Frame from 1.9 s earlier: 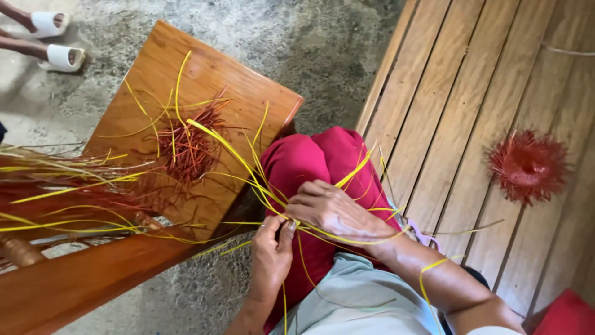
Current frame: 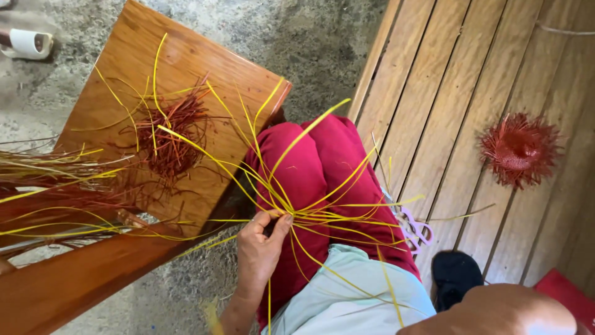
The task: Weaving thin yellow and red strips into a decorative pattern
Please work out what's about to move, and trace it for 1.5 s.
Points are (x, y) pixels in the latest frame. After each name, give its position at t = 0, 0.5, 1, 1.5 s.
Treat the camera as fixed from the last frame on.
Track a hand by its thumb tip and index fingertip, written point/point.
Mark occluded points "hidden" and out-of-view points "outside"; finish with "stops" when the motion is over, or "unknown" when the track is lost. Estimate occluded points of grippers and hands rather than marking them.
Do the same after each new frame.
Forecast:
left hand: (288, 218)/(286, 218) (293, 222)/(290, 218) (290, 230)/(275, 226) (265, 240)/(266, 230)

